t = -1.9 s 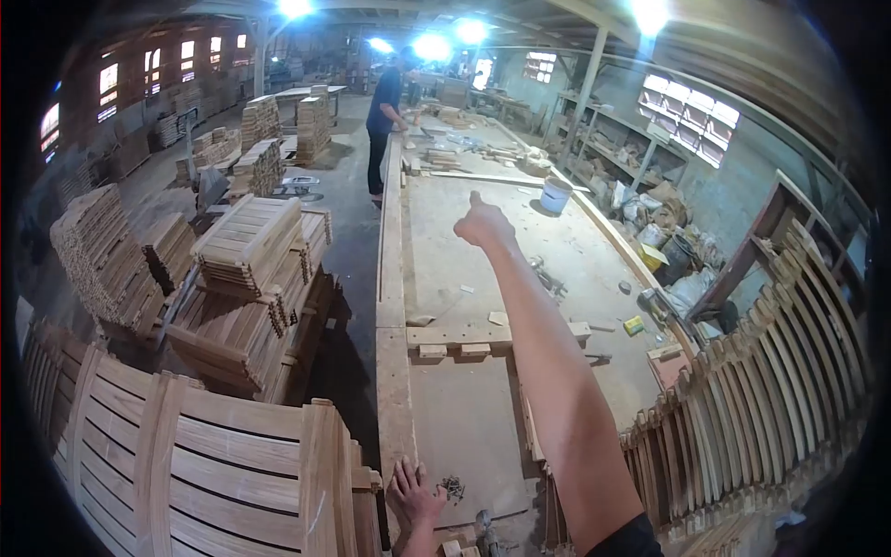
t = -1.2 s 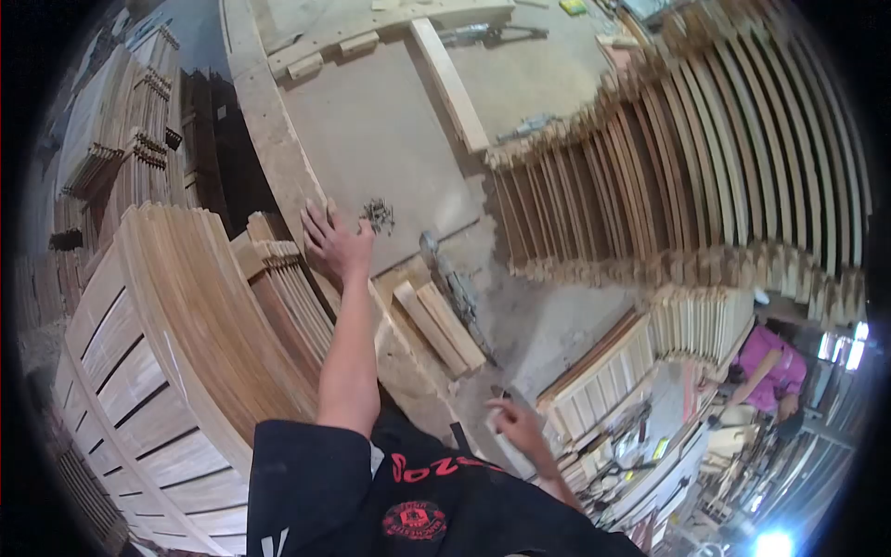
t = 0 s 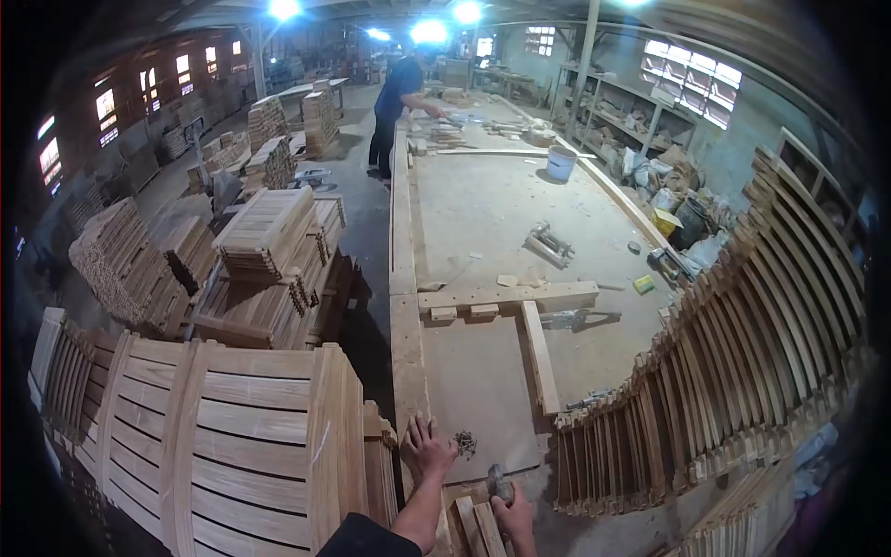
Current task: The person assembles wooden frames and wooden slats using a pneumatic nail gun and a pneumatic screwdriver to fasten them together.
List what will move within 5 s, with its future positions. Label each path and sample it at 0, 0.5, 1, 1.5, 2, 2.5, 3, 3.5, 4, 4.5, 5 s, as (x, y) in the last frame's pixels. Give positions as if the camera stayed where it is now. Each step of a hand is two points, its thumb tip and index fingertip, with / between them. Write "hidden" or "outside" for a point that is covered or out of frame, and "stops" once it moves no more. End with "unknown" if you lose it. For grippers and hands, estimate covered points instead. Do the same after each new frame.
grey metal toggle clamp: hidden (493, 249) (493, 249) (493, 249) (499, 260) (518, 297) (624, 505) hidden hidden hidden hidden
left hand: (451, 442)/(433, 420) (437, 435)/(420, 420) (486, 327)/(483, 325) (500, 268)/(488, 261) (488, 265)/(485, 264) (501, 292)/(501, 285) (595, 459)/(607, 463) outside unknown
right hand: (494, 502)/(516, 483) (494, 524)/(506, 510) (514, 517)/(522, 506) (477, 401)/(487, 385) (476, 400)/(487, 384) (518, 402)/(524, 390) (596, 537)/(588, 542) unknown

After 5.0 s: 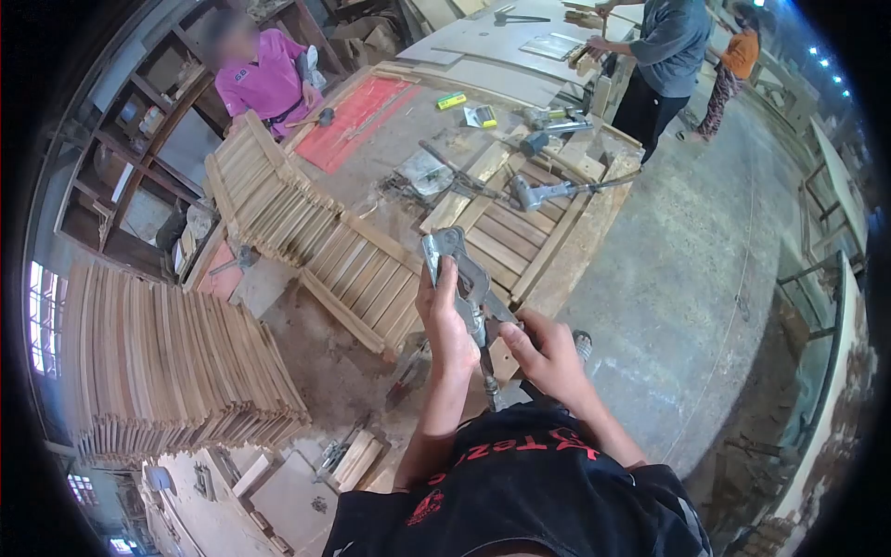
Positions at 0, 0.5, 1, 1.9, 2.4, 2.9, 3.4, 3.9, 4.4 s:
grey metal toggle clamp: (465, 285) (584, 188) (545, 136) (493, 229) (488, 235) (494, 242) (494, 242) (492, 240) (489, 234)
red-handled toggle clamp: (462, 177) (462, 177) (462, 177) (462, 177) (472, 169) (434, 169) (306, 342) (299, 367) (299, 367)
left hand: (445, 260)/(451, 248) (565, 179)/(563, 177) (526, 140)/(528, 140) (473, 233)/(482, 231) (474, 241)/(477, 235) (473, 249)/(475, 240) (474, 250)/(480, 245) (471, 248)/(479, 238) (466, 245)/(473, 238)
right hand: (508, 327)/(514, 328) (617, 223)/(620, 236) (577, 151)/(581, 159) (499, 134)/(490, 127) (456, 140)/(456, 139) (428, 130)/(422, 114) (319, 348)/(326, 344) (490, 184)/(486, 184) (439, 141)/(435, 130)

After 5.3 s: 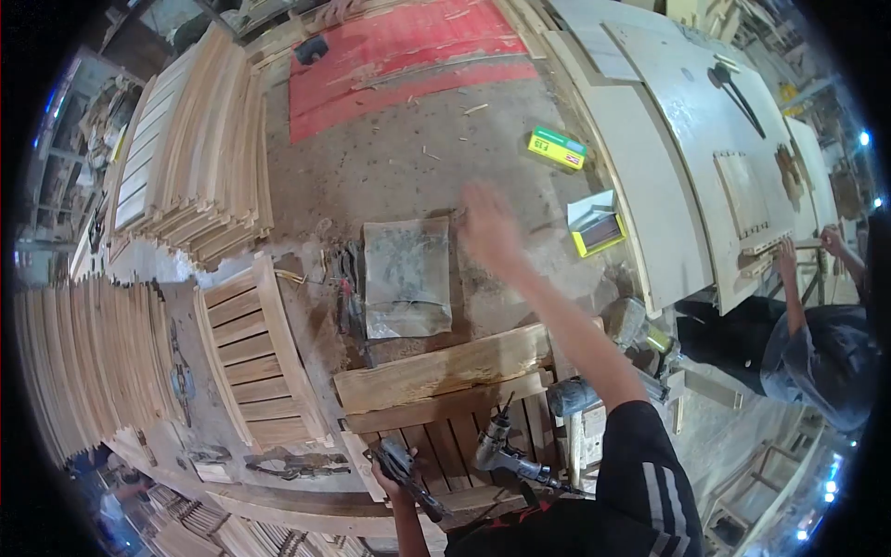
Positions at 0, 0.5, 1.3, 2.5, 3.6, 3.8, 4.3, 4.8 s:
silver pneumatic screwdriver: (493, 446) (493, 446) (493, 446) (493, 443) (502, 276) (494, 247) (486, 238) (483, 252)
right hand: (468, 221)/(472, 192) (500, 200)/(509, 172) (490, 232)/(478, 208) (520, 481)/(528, 450) (504, 315)/(522, 287) (496, 289)/(508, 259) (499, 278)/(504, 248) (505, 290)/(499, 260)

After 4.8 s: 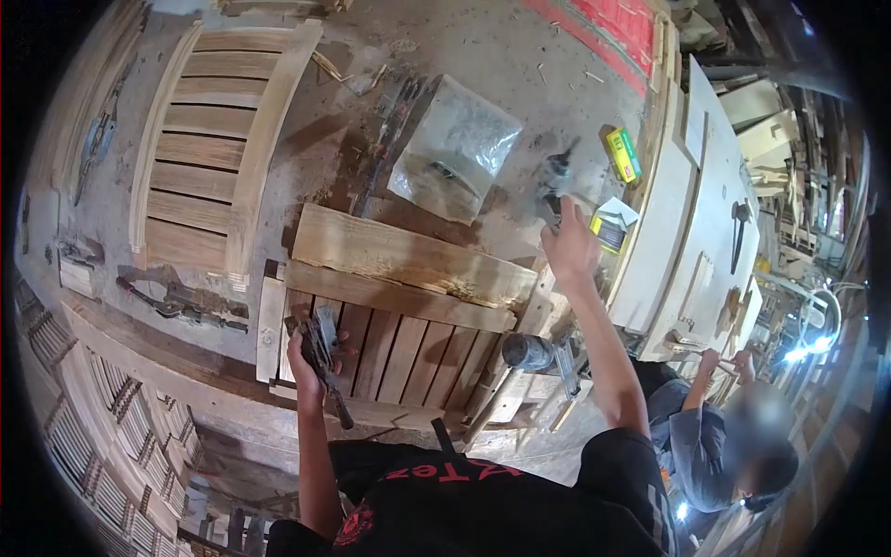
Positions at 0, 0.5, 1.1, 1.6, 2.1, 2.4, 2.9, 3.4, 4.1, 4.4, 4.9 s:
grey metal toggle clamp: (320, 355) (321, 355) (331, 358) (468, 294) (580, 201) (569, 189) (556, 184) stops
silver pneumatic screwdriver: (553, 184) (582, 171) (573, 207) (600, 225) stops
left hand: (293, 330)/(325, 320) (291, 328)/(324, 320) (299, 333)/(332, 323) (455, 255)/(467, 260) (569, 171)/(563, 180) (515, 201)/(509, 199) (538, 260)/(517, 250) stops
right hand: (550, 227)/(566, 201) (571, 206)/(596, 184) (566, 232)/(590, 221) (536, 339)/(542, 313) (584, 248)/(589, 244) (575, 213)/(577, 214) (563, 207)/(565, 205) (559, 209)/(562, 208) stops

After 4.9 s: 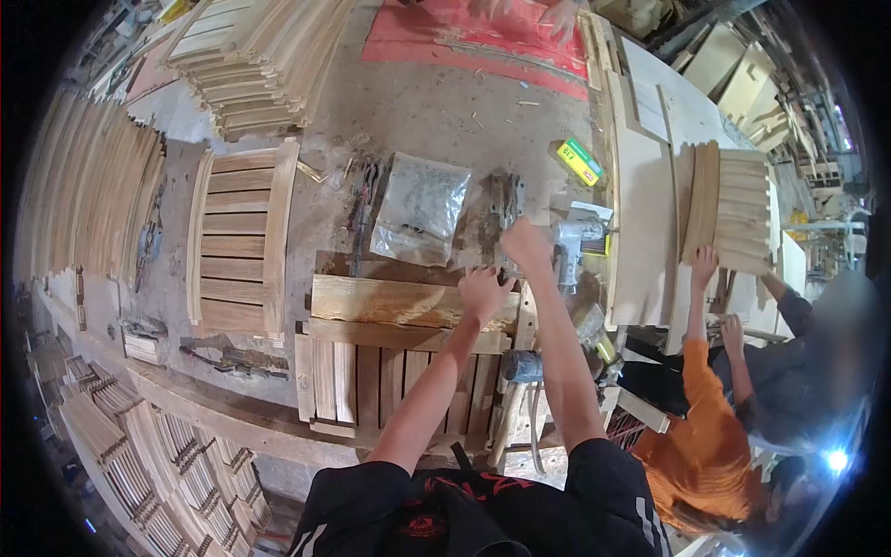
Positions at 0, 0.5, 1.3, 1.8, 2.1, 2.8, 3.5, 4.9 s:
right hand: (512, 233)/(522, 230) (508, 237)/(518, 234) (514, 236)/(522, 234) (514, 234)/(520, 243) (569, 244)/(581, 247) (563, 261)/(594, 247) (560, 260)/(591, 245) (515, 187)/(514, 189)

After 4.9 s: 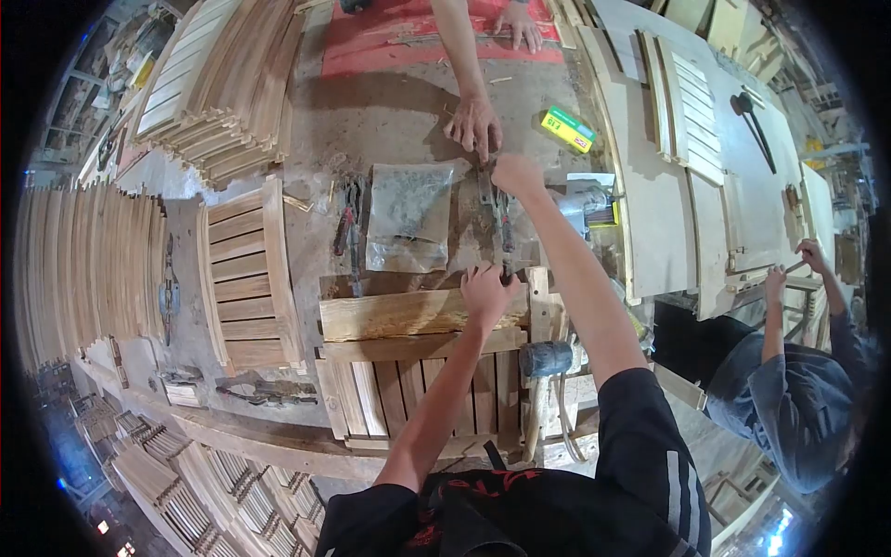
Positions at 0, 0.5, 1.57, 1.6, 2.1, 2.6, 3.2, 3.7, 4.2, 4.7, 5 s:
silver pneumatic screwdriver: (582, 206) (580, 206) (614, 394) (612, 395) (594, 370) (588, 365) (608, 327) (605, 284) (597, 272) (586, 256) (580, 234)
small screw: hidden hidden hidden hidden hidden hidden (534, 273) (557, 252) (556, 246) (549, 231) (546, 220)
left hand: (514, 278)/(501, 276) (433, 347)/(424, 341) (417, 237)/(413, 224) (416, 238)/(412, 226) (401, 232)/(408, 238) (398, 234)/(407, 243) (521, 268)/(535, 275) (558, 228)/(567, 243) (554, 226)/(568, 240) (537, 220)/(550, 226) (533, 210)/(545, 213)
right hand: (500, 172)/(501, 174) (564, 225)/(589, 211) (581, 433)/(593, 410) (579, 432)/(591, 410) (571, 409)/(577, 390) (568, 398)/(571, 385) (589, 357)/(593, 343) (597, 310)/(599, 305) (591, 296)/(593, 288) (580, 276)/(583, 273) (576, 252)/(577, 246)

